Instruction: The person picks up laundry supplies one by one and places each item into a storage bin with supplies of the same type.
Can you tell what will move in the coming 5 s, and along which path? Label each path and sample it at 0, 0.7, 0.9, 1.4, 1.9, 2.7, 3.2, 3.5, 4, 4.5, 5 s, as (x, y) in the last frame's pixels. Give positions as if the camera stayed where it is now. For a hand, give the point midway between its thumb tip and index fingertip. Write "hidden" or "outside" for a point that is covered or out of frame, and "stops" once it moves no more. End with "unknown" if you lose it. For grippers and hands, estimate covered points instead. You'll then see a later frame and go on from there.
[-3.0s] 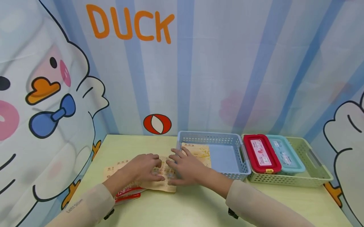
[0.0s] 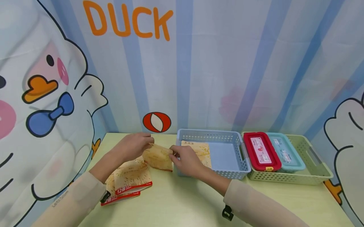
yellow laundry pouch with red stripe: (158, 158) (157, 158) (156, 158) (158, 153) (162, 139) (174, 120) (181, 117) (184, 117) (190, 118) (196, 117) (203, 119)
left hand: (153, 145) (151, 146) (148, 146) (149, 147) (152, 134) (160, 123) (167, 119) (170, 118) (175, 118) (182, 119) (190, 120)
right hand: (170, 154) (171, 157) (171, 158) (172, 152) (177, 139) (191, 119) (196, 117) (199, 118) (203, 118) (209, 118) (215, 118)

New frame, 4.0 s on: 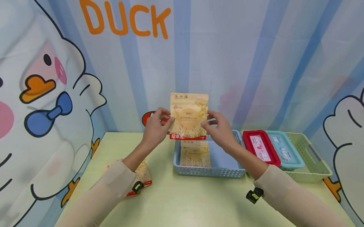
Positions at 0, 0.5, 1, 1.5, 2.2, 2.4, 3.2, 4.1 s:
yellow laundry pouch with red stripe: (189, 117) (195, 116) (202, 118) (209, 124) (215, 135) (216, 138) (219, 147) (218, 150)
left hand: (174, 117) (181, 118) (189, 119) (196, 125) (202, 135) (203, 137) (210, 143) (210, 146)
right hand: (202, 117) (208, 116) (214, 117) (220, 120) (225, 131) (225, 134) (222, 143) (220, 148)

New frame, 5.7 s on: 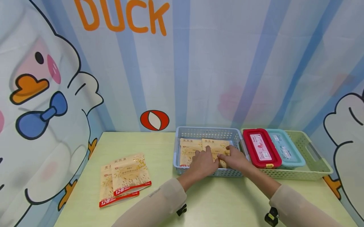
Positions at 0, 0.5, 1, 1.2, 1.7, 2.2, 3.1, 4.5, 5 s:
left hand: (211, 150) (211, 150) (211, 151) (211, 150) (211, 146) (207, 144) (182, 126) (132, 132) (126, 147)
right hand: (219, 149) (219, 149) (219, 148) (220, 148) (219, 147) (216, 139) (207, 129) (169, 129) (154, 137)

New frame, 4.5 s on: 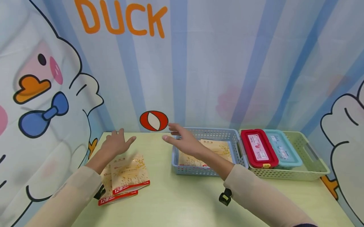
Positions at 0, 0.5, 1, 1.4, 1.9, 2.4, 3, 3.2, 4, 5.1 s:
yellow laundry pouch with red stripe: (129, 173) (129, 173) (129, 173) (129, 173) (129, 174) (131, 173) (132, 173) (132, 173) (134, 169) (145, 145)
left hand: (132, 132) (125, 147) (127, 157) (126, 158) (126, 159) (128, 159) (130, 158) (131, 157) (134, 152) (139, 131)
right hand: (167, 129) (153, 137) (145, 152) (146, 158) (145, 161) (145, 160) (150, 156) (149, 156) (148, 155) (161, 136)

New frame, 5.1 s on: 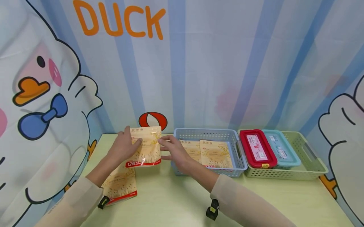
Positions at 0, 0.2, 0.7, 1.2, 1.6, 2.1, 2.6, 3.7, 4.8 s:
yellow laundry pouch with red stripe: (144, 146) (147, 145) (155, 138) (164, 135) (173, 131) (181, 131) (186, 132) (193, 142) (196, 150)
left hand: (138, 132) (141, 131) (146, 126) (157, 127) (166, 124) (174, 123) (179, 124) (186, 131) (190, 139)
right hand: (160, 137) (164, 136) (172, 132) (180, 127) (188, 124) (197, 124) (200, 125) (206, 135) (205, 140)

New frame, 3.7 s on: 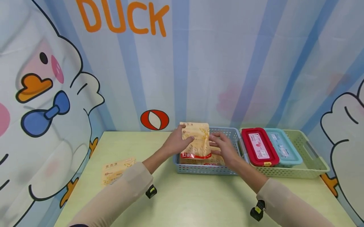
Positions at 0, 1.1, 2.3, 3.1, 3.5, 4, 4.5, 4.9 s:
yellow laundry pouch with red stripe: (196, 140) (198, 148) (201, 152) stops
left hand: (188, 130) (192, 137) (194, 140) (192, 140) (178, 134) (165, 133) (151, 134) (134, 138)
right hand: (208, 134) (207, 138) (208, 143) (202, 140) (199, 136) (194, 131) (188, 130) (176, 133)

